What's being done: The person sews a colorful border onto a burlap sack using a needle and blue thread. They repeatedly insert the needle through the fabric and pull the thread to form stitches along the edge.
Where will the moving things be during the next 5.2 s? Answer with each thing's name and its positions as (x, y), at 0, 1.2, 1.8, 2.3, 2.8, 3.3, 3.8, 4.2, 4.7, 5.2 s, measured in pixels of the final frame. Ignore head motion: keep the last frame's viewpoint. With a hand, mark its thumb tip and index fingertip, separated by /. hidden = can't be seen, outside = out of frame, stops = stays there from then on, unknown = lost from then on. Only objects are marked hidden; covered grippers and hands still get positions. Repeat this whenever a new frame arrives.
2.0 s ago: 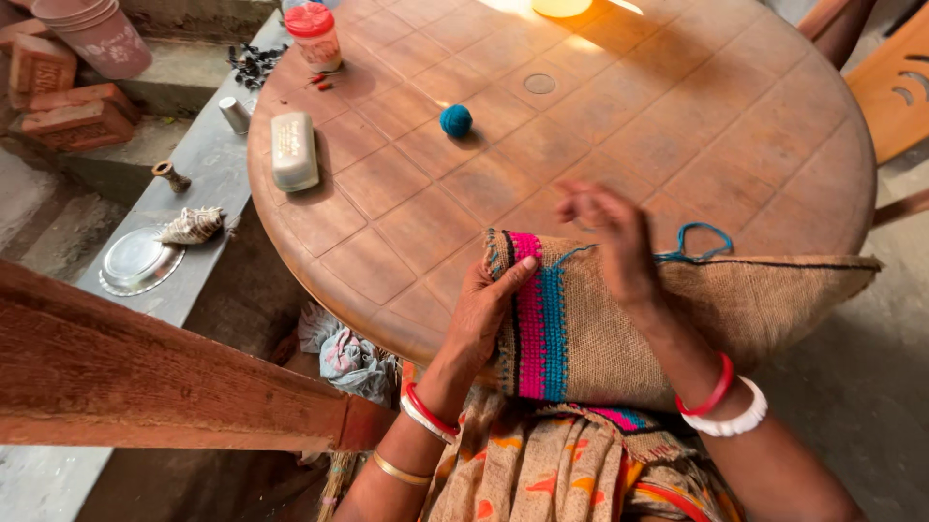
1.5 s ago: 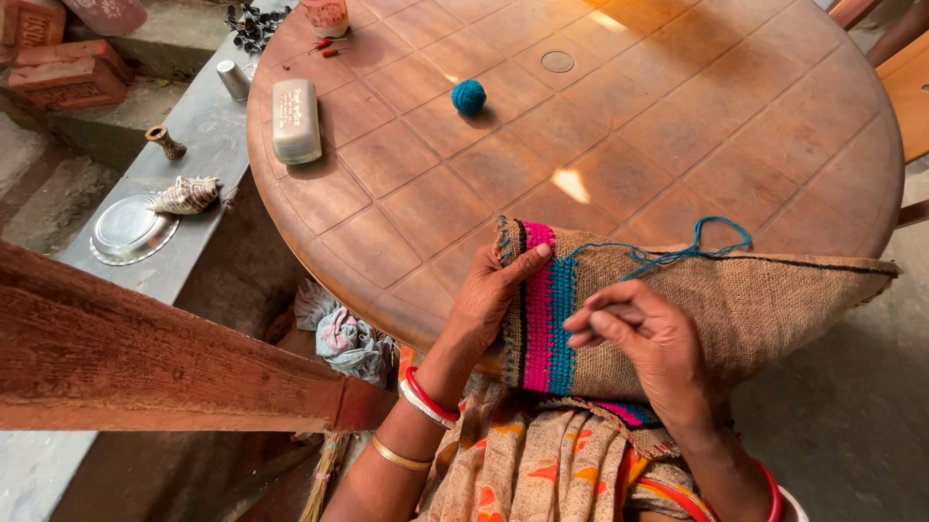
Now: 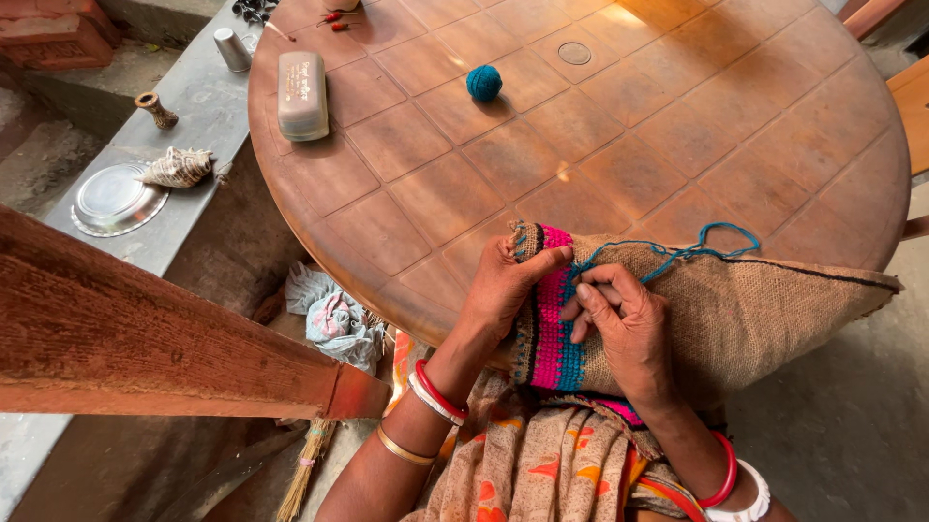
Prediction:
needle with blue thread: (671, 252) (677, 267) (610, 268) (620, 258) (650, 243) (702, 256) (666, 261) (663, 259) stops
left hand: (566, 251)/(564, 258) (576, 287)/(573, 264) (579, 289)/(577, 273) (581, 290)/(578, 270) (582, 290)/(577, 276) (585, 286)/(582, 263) (567, 254)/(567, 267) (568, 250)/(559, 266) (569, 251)/(568, 258) (562, 252)/(563, 258)
right hand: (578, 287)/(576, 285) (808, 252)/(788, 224) (639, 247)/(650, 247) (657, 265)/(654, 246) (686, 228)/(698, 223) (805, 201)/(793, 179) (589, 306)/(580, 307) (583, 300)/(575, 294) (585, 290)/(577, 287) (577, 298)/(582, 284)

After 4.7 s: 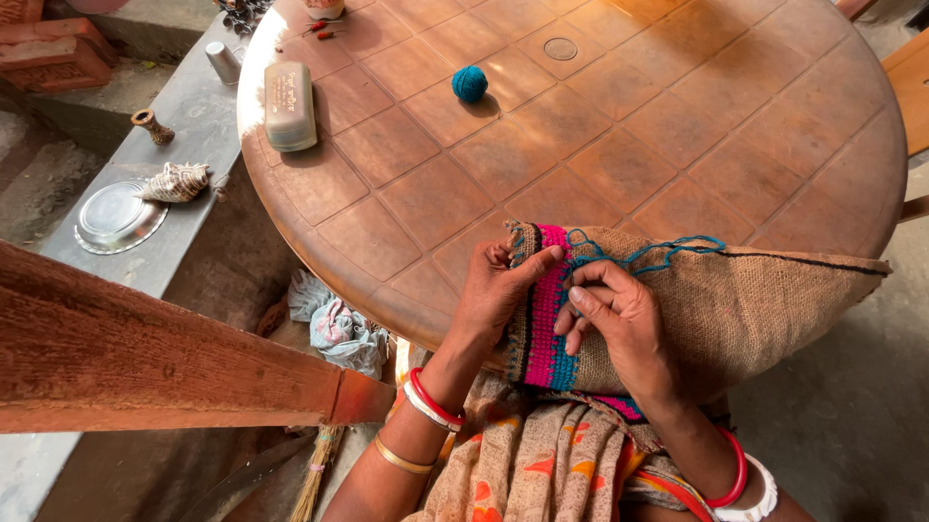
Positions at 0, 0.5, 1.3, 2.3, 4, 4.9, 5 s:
needle with blue thread: (650, 252) (645, 249) (602, 288) (606, 294) (758, 234) (623, 232) (626, 231)
left hand: (555, 251)/(555, 258) (550, 252)/(550, 258) (558, 256)/(561, 262) (578, 289)/(574, 269) stops
right hand: (574, 289)/(566, 287) (566, 298)/(571, 283) (584, 261)/(588, 252) (582, 267)/(587, 256) (870, 215)/(877, 215) (657, 227)/(668, 227) (662, 221)/(673, 222)

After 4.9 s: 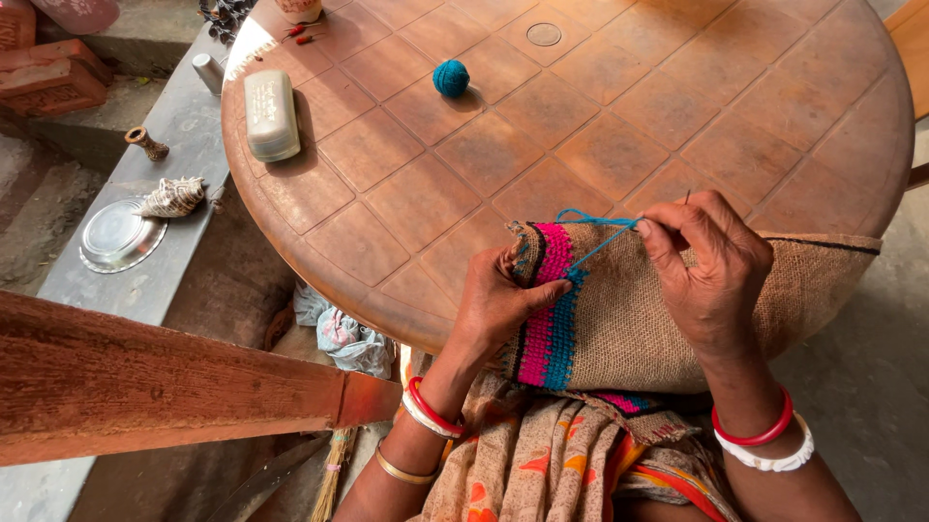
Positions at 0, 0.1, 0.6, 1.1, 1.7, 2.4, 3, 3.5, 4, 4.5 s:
needle with blue thread: (607, 225) (610, 224) (620, 218) (620, 233) (625, 246) stops
left hand: (569, 286)/(563, 262) (569, 287)/(562, 262) (570, 286)/(564, 263) (566, 268)/(565, 257) (544, 248)/(548, 266) (547, 253)/(547, 274) (551, 258)/(548, 277) (552, 265)/(545, 282) (549, 270)/(545, 283) (550, 273)/(551, 270)
right hand: (641, 217)/(653, 217) (646, 211)/(658, 212) (671, 206)/(683, 211) (664, 244)/(674, 239) (606, 328)/(599, 308) (567, 311)/(557, 310) (567, 306)/(560, 304) (561, 311)/(557, 302) (556, 312)/(558, 304) (553, 314)/(564, 296)

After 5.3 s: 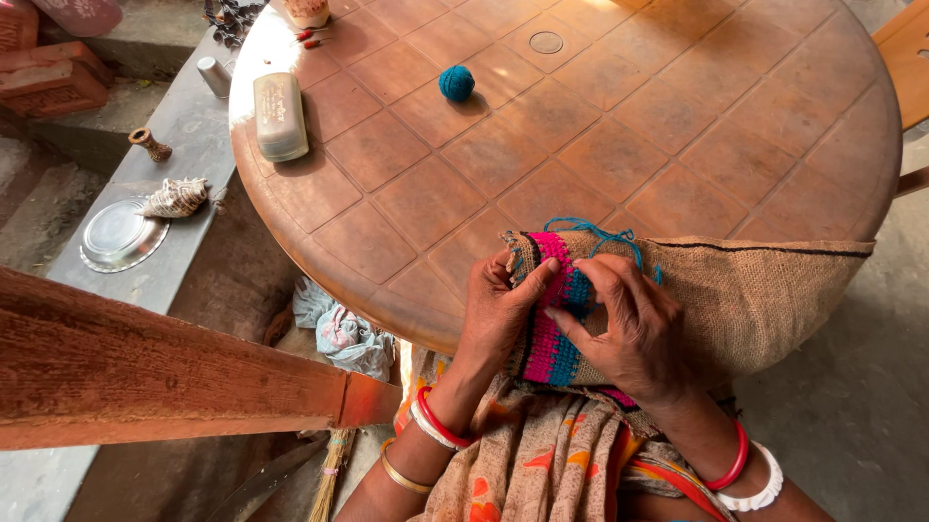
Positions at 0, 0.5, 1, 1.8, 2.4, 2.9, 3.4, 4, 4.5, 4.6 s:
needle with blue thread: (613, 238) (581, 254) (684, 232) (639, 224) (616, 219) (623, 234) (631, 231) (634, 234) (642, 239) (521, 307)
left hand: (553, 265)/(557, 258) (556, 267)/(563, 256) (558, 267)/(561, 263) (555, 267)/(558, 261) (555, 265)/(560, 254) (555, 264)/(559, 254) (555, 264)/(560, 253) (573, 278)/(570, 280) (564, 260)/(549, 294) (562, 259)/(551, 286)
right hand: (555, 308)/(583, 259) (581, 273)/(584, 256) outside (711, 196)/(720, 198) (596, 271)/(598, 252) (651, 226)/(659, 223) (670, 214)/(679, 214) (685, 214)/(674, 202) (548, 372)/(572, 290) (550, 461)/(549, 431)

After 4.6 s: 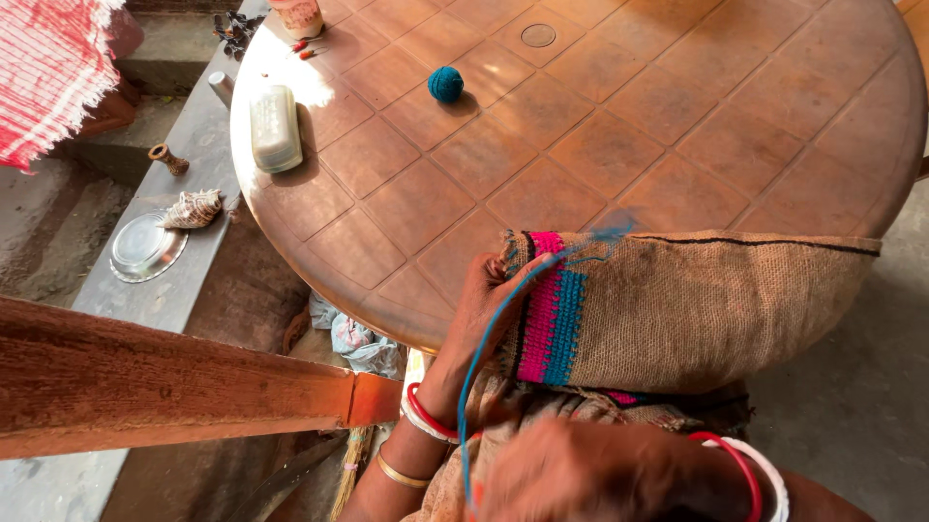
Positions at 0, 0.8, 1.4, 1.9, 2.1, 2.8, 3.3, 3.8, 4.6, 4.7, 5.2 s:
needle with blue thread: (501, 312) (440, 346) (441, 346) (440, 345) (438, 346) (454, 323) (560, 270) (532, 286) (672, 232) (631, 237) (607, 247)
left hand: (548, 260)/(539, 287) (538, 265)/(539, 269) (541, 267)/(540, 273) (540, 266)/(541, 269) (540, 265)/(541, 267) (556, 283)/(551, 271) (552, 278)/(528, 295) (552, 276)/(519, 302) (553, 274)/(550, 273) stops
right hand: (530, 467)/(530, 437) (572, 303)/(563, 302) (572, 297)/(563, 299) (564, 295)/(562, 296) (559, 310)/(564, 292) (571, 263)/(568, 258) (815, 192)/(823, 183) (607, 255)/(607, 253) (832, 203)/(841, 180) (729, 226)/(736, 209) (630, 250)/(635, 239)

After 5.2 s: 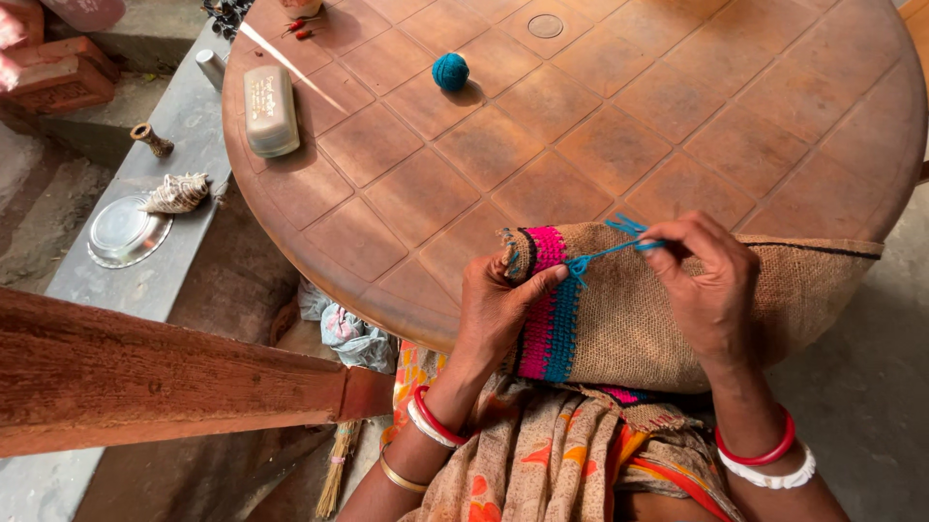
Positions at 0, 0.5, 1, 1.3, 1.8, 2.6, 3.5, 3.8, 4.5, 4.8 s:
needle with blue thread: (617, 244) (698, 219) (729, 218) (751, 217) (741, 188) (446, 385) stops
left hand: (562, 273)/(559, 269) (559, 268)/(551, 274) (553, 259)/(557, 263) (550, 257)/(554, 261) (571, 276)/(567, 267) (557, 266)/(552, 262) stops
right hand: (641, 247)/(647, 237) (734, 204)/(745, 207) (784, 202)/(790, 213) (817, 204)/(828, 209) (919, 218)/(923, 192) (587, 306)/(576, 305) (579, 297)/(571, 296) (573, 299)/(569, 297) stops

